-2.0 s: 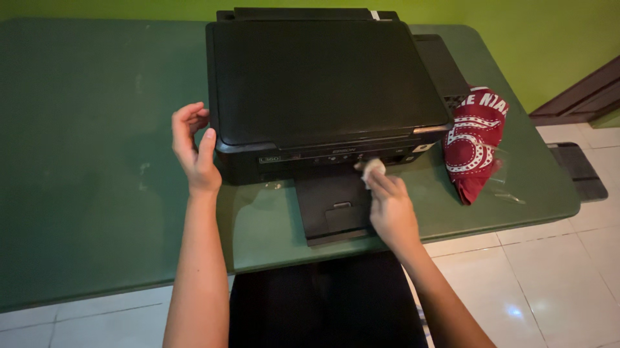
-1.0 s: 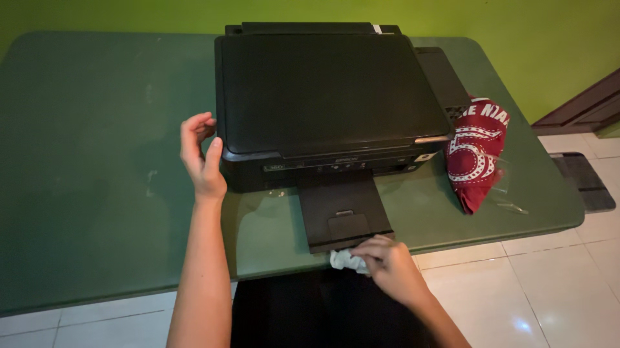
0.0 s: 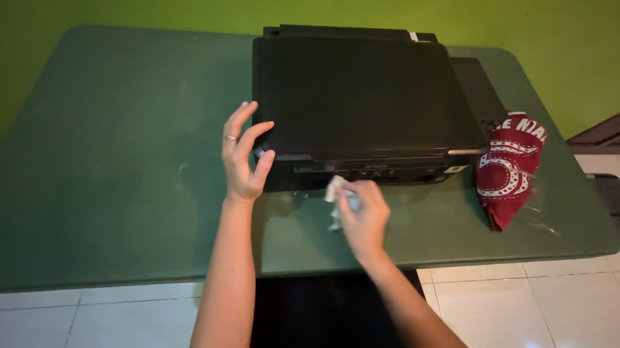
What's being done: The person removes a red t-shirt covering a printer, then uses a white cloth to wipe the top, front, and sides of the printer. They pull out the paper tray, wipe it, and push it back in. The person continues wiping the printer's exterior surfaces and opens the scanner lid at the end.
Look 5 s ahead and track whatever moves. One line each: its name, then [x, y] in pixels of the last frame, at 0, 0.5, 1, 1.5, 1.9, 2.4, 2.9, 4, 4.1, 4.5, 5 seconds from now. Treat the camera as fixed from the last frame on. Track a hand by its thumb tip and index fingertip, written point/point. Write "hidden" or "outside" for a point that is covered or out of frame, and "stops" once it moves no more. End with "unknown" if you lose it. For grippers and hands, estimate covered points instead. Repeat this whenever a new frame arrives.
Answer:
white cloth: [338, 196] [280, 186] [278, 135] [403, 134] [512, 101] [541, 68] [490, 116] [508, 111] [499, 122] [507, 102] [458, 95]
left hand: [272, 150]/[269, 126] [264, 150]/[269, 128] [265, 146]/[254, 113] [267, 148]/[261, 117] [265, 151]/[261, 120] [261, 151]/[258, 122] [319, 130]/[317, 117] [466, 53]/[463, 62] [464, 45]/[462, 55] [459, 59]/[452, 65] [420, 59]/[402, 34]
right hand: [339, 194]/[341, 189] [277, 204]/[268, 188] [292, 172]/[281, 144] [426, 176]/[404, 141] [539, 104]/[537, 86] [560, 65]/[548, 48] [526, 82]/[515, 76] [551, 76]/[517, 81] [536, 105]/[508, 102] [553, 74]/[543, 66] [483, 102]/[483, 78]

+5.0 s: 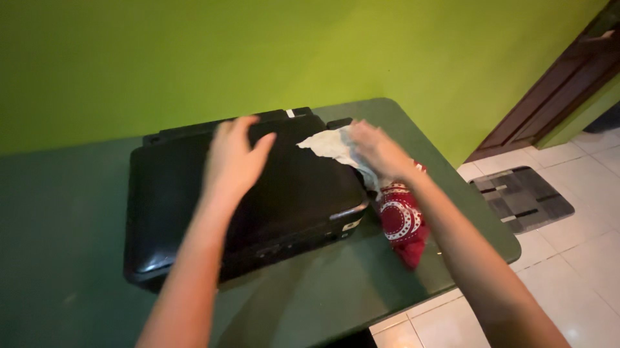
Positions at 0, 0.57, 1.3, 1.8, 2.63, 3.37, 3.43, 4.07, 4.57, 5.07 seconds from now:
white cloth: [337, 147] [322, 128] [347, 146] [335, 141] [360, 163] [361, 178] [362, 180] [348, 204] [341, 212] [350, 213]
left hand: [268, 140]/[250, 122] [157, 216]/[117, 202] [133, 227]/[102, 214] [132, 232]/[100, 218] [136, 229]/[106, 214] [121, 216]/[94, 200] unknown
right hand: [359, 149]/[352, 129] [330, 134]/[323, 122] [349, 174]/[345, 157] [323, 129]/[324, 116] [369, 141]/[354, 147] [371, 163]/[359, 167] [374, 165]/[361, 168] [350, 194]/[335, 194] [336, 223]/[333, 211] [358, 197]/[344, 196]

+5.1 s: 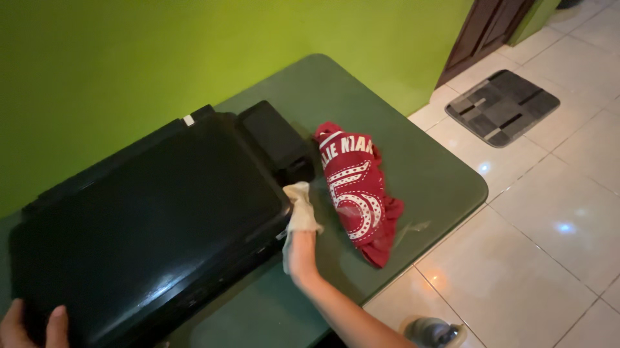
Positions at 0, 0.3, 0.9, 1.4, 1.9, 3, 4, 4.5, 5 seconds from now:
white cloth: [301, 213] [286, 160] [241, 106] [229, 101] [205, 113] [91, 189] [41, 242] [64, 243] [3, 309]
left hand: [59, 311]/[17, 309] [68, 308]/[20, 308] [80, 317]/[26, 309] [94, 317]/[28, 310] [85, 320]/[12, 313] [103, 325]/[19, 320] [85, 331]/[0, 326] [55, 338]/outside outside
right hand: [303, 194]/[290, 195] [283, 174]/[275, 175] [234, 107]/[229, 114] [215, 91]/[214, 101] [176, 110]/[192, 122] [97, 186]/[113, 195] outside/[40, 240] [40, 251]/[69, 238] outside/[21, 283]

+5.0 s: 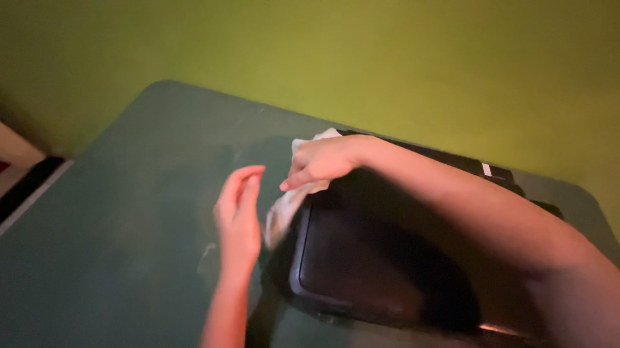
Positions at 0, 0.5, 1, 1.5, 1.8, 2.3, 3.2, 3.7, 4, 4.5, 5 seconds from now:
white cloth: [294, 193] [309, 182] [300, 184] [264, 198] [281, 269] [289, 242] [333, 172] [309, 207] [293, 255] [283, 241] [285, 258]
left hand: [253, 181]/[260, 172] [299, 189]/[302, 190] [282, 198]/[265, 156] [253, 204]/[229, 199] [284, 226]/[294, 224] [298, 264]/[319, 222] [331, 146]/[342, 142] [323, 210]/[325, 205] [318, 269]/[313, 259] [300, 267]/[310, 242] [328, 294]/[299, 257]
right hand: [291, 184]/[308, 184] [324, 164]/[324, 147] [303, 193]/[278, 156] [315, 145]/[311, 147] [350, 135]/[346, 135] [488, 221]/[475, 206] [508, 239]/[496, 217] [503, 248]/[496, 217] [502, 254]/[497, 222] [492, 260]/[490, 226] [464, 254]/[462, 222]

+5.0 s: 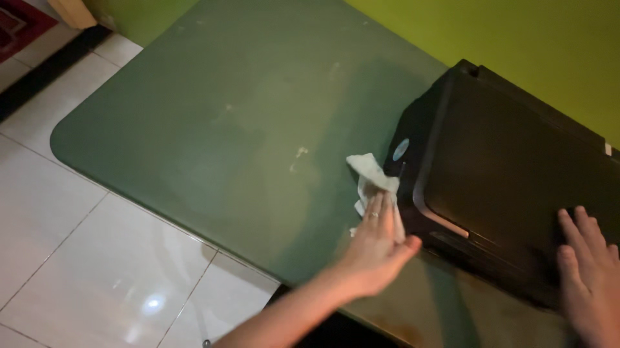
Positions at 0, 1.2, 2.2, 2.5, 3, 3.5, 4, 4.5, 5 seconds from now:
white cloth: [374, 186] [429, 90] [412, 90] [381, 141] [421, 286] outside outside outside [563, 200]
left hand: [416, 233]/[385, 189] [442, 58]/[443, 63] [411, 93]/[420, 107] [382, 157]/[396, 160] [441, 314]/[442, 289] outside outside [558, 278]/[568, 236] [455, 170]/[430, 123]
right hand: [563, 244]/[567, 214] [563, 277]/[575, 242] [558, 252]/[572, 218] [617, 274]/outside outside/[490, 309] outside outside outside [543, 157]/[592, 157]

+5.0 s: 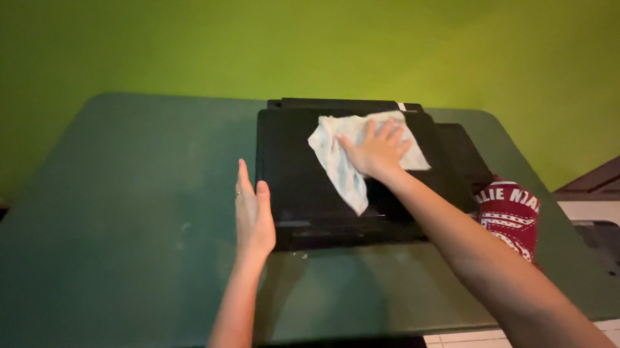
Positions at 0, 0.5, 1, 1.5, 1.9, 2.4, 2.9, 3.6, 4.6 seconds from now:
white cloth: [360, 155] [282, 168] [386, 195] [403, 143] [410, 152] [405, 183] [280, 176] [430, 190] [337, 136]
left hand: [260, 182]/[240, 162] [258, 187]/[228, 160] [259, 184]/[220, 161] [263, 185]/[226, 163] [267, 186]/[229, 163] [245, 197]/[222, 161] [212, 208]/[208, 170] [225, 202]/[211, 166] [243, 193]/[216, 166]
right hand: [340, 136]/[374, 117] [256, 175]/[257, 144] [394, 201]/[408, 170] [394, 127]/[416, 109] [407, 150]/[419, 125] [367, 194]/[389, 165] [243, 206]/[245, 175] [408, 188]/[425, 160] [314, 118]/[319, 102]

